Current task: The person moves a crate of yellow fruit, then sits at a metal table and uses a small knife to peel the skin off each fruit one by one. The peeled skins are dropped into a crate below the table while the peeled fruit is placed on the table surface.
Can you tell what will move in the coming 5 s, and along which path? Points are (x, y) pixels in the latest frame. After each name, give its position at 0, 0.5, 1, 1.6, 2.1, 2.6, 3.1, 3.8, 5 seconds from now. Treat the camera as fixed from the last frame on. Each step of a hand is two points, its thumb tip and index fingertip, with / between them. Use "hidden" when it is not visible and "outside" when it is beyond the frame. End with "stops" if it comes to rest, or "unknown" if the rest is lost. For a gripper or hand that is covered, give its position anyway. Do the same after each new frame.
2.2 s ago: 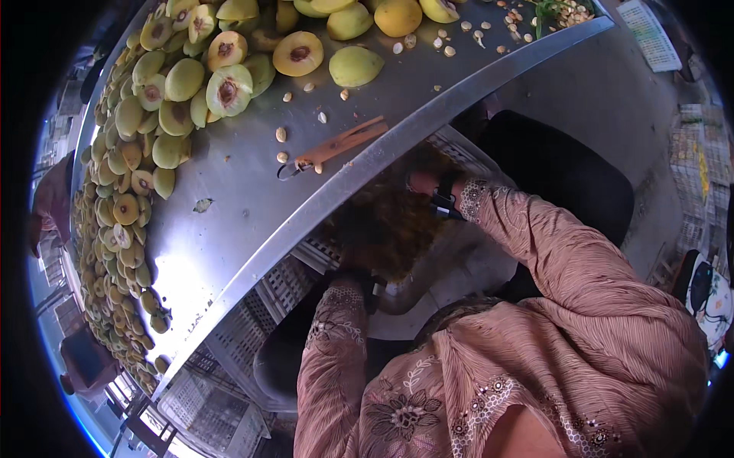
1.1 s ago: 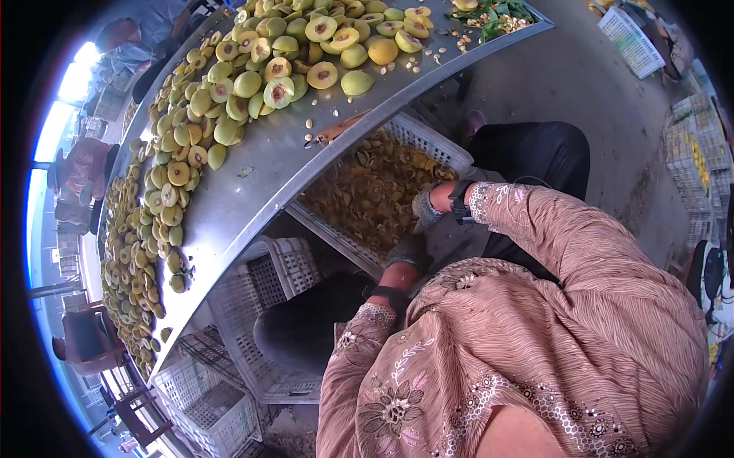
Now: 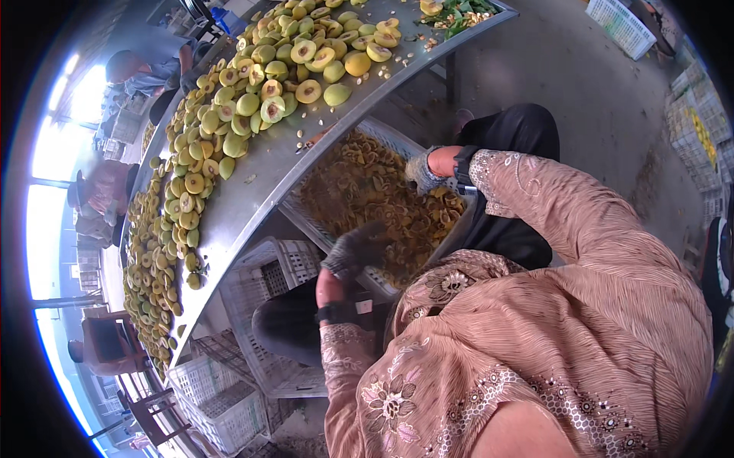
white plastic crate of fruit scraps: (376, 206) (377, 207) (365, 195) stops
wooden-handled pitting knife: (315, 140) (315, 140) (315, 140) (315, 140) (315, 140) (315, 140) (315, 140) hidden (294, 200)
heap of peach halves: (273, 74) (273, 74) (273, 74) (233, 95) (232, 122) (262, 106) (281, 92) (270, 106) (270, 106)
yellow peach half: hidden hidden hidden hidden hidden hidden hidden (235, 175) (283, 207)
left hand: (374, 253)/(375, 236) (318, 227)/(313, 197) (257, 128)/(236, 106) (179, 220)/(160, 239) (171, 233)/(166, 233) (207, 142)/(203, 137) (251, 132)/(237, 120) (204, 182)/(227, 156) (268, 204)/(270, 194)
right hand: (423, 198)/(415, 189) (384, 195)/(381, 185) (380, 200)/(372, 194) (347, 53)/(347, 48) (350, 27)/(351, 25) (341, 35)/(343, 29) (328, 80)/(326, 72) (319, 144)/(338, 127) (313, 204)/(323, 215)

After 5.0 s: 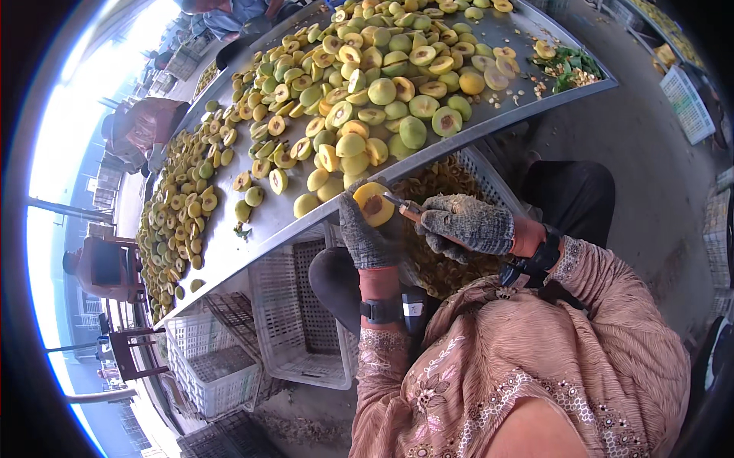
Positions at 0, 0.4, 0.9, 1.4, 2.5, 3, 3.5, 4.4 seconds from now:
wooden-handled pitting knife: (407, 208) (416, 215) (419, 233) (426, 242) (466, 249) (476, 209) (466, 224) (401, 241)
yellow peach half: (373, 204) (391, 211) (401, 216) (406, 233) (430, 217) (280, 265) (296, 274) (335, 295)
yellow peach half: (306, 206) (306, 206) (306, 206) (306, 206) (306, 206) (306, 206) (296, 197) (373, 230)
left hand: (360, 197)/(360, 185) (370, 205)/(374, 196) (391, 213)/(384, 199) (394, 210)/(407, 202) (408, 207)/(413, 192) (287, 250)/(270, 245) (318, 200)/(307, 196) (338, 225)/(360, 209)
right hand: (422, 217)/(423, 228) (428, 229)/(434, 229) (416, 246)/(414, 238) (429, 261)/(428, 271) (484, 250)/(486, 275) (477, 224)/(478, 235) (463, 229)/(469, 241) (411, 259)/(409, 245)

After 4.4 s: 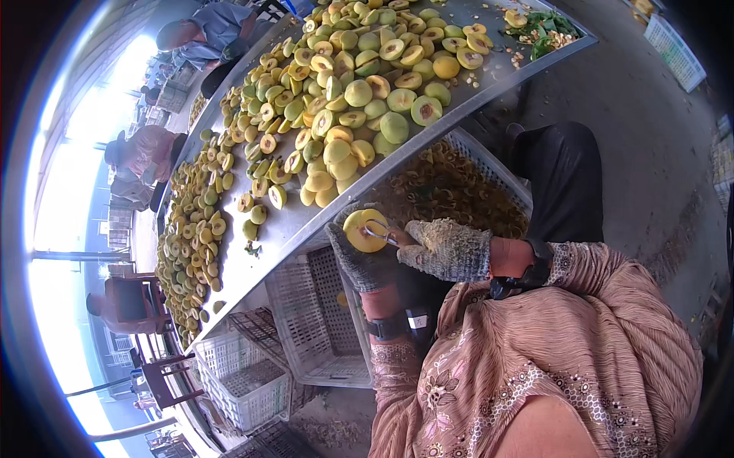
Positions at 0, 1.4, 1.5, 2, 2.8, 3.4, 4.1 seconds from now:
wooden-handled pitting knife: (393, 237) (406, 261) (407, 259) (455, 215) (430, 206) (394, 225) (397, 243)
yellow peach half: (366, 230) (393, 239) (395, 234) hidden hidden hidden hidden
yellow peach half: (326, 196) (326, 196) (326, 196) (326, 196) (295, 205) (369, 220) (386, 222)
left hand: (332, 231)/(353, 212) (349, 239)/(382, 214) (346, 230)/(384, 208) (287, 267)/(253, 268) (285, 205)/(290, 199) (342, 219)/(347, 205) (344, 224)/(375, 200)
right hand: (404, 254)/(404, 239) (414, 279)/(406, 285) (423, 250)/(416, 269) (453, 222)/(464, 232) (435, 220)/(445, 229) (402, 244)/(410, 233) (409, 248)/(421, 269)

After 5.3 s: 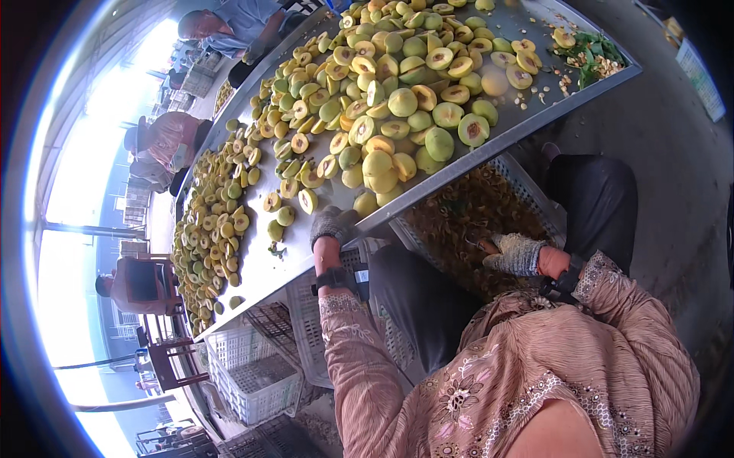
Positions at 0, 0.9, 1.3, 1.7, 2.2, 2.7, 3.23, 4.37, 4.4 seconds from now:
wooden-handled pitting knife: (487, 246) (426, 248) (432, 264) (440, 270) (503, 245) (486, 248) (460, 242) (441, 275) (443, 276)
yellow peach half: (338, 218) (387, 239) (412, 243) (424, 251) (331, 284) hidden hidden hidden hidden
yellow peach half: (366, 204) (366, 204) (366, 204) (366, 204) (366, 204) (354, 195) (356, 220) (427, 261) (429, 262)
left hand: (350, 217)/(333, 212) (362, 237)/(373, 219) (402, 243)/(396, 234) (388, 243)/(415, 226) (323, 272)/(306, 270) (380, 199)/(363, 191) (336, 225)/(346, 207) (380, 244)/(411, 234) (381, 243)/(413, 234)
right hand: (486, 262)/(491, 246) (435, 269)/(435, 260) (433, 283)/(434, 273) (446, 279)/(454, 296) (490, 255)/(500, 251) (483, 259)/(481, 246) (467, 263)/(473, 263) (449, 296)/(453, 305) (451, 297)/(454, 307)

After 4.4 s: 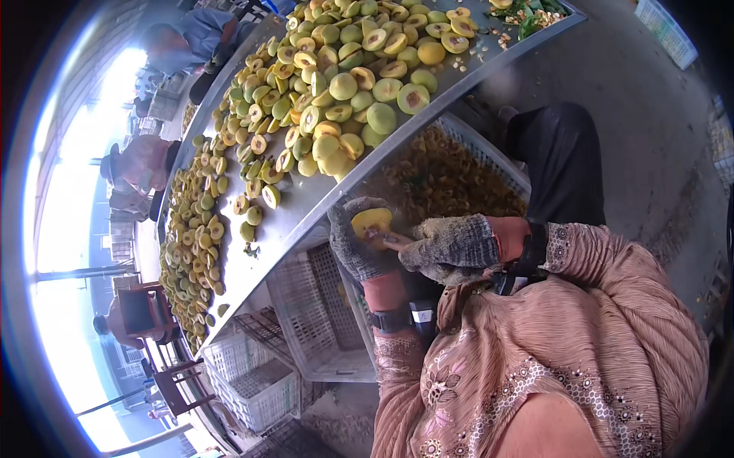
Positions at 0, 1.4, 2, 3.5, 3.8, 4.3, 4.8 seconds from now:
wooden-handled pitting knife: (396, 240) (451, 198) (385, 207) (396, 233) (398, 231) (399, 191) (420, 187)
yellow peach half: hidden (305, 149) (355, 202) (384, 214) (383, 208) (355, 231) (342, 309)
left hand: (331, 217)/(361, 205) (316, 144)/(308, 140) (316, 196)/(340, 177) (357, 198)/(377, 187) (355, 204)/(363, 188) (317, 228)/(343, 211) (278, 276)/(275, 276)
right hand: (406, 259)/(414, 271) (451, 208)/(454, 216) (395, 227)/(402, 216) (405, 243)/(425, 258) (420, 226)/(426, 254) (400, 218)/(405, 201) (421, 186)/(425, 181)

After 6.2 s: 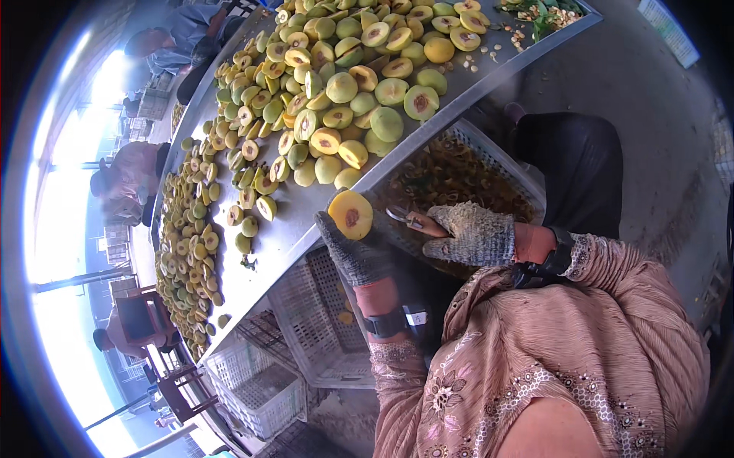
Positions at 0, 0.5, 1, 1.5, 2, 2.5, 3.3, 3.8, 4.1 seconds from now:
wooden-handled pitting knife: (420, 222) (409, 247) (433, 263) (458, 230) (468, 211) (426, 224) (407, 245) (409, 254) (407, 254)
yellow peach half: (350, 214) (383, 229) (369, 228) hidden hidden hidden (336, 278) stops
yellow peach half: (347, 180) (347, 180) (347, 180) (347, 180) (357, 176) (379, 274) (423, 295) (458, 314) (468, 321)
left hand: (312, 222)/(340, 199) (348, 230)/(377, 220) (331, 240)/(356, 211) (298, 235)/(273, 239) (345, 168)/(326, 175) (314, 225)/(334, 198) (338, 242)/(361, 217) (340, 255)/(368, 228) (350, 257)/(364, 231)
right hand: (430, 248)/(431, 228) (417, 271)/(395, 240) (456, 279)/(441, 271) (465, 249)/(473, 237) (468, 234)/(478, 229) (434, 251)/(439, 231) (420, 265)/(421, 250) (419, 274)/(409, 258) (423, 275)/(394, 252)

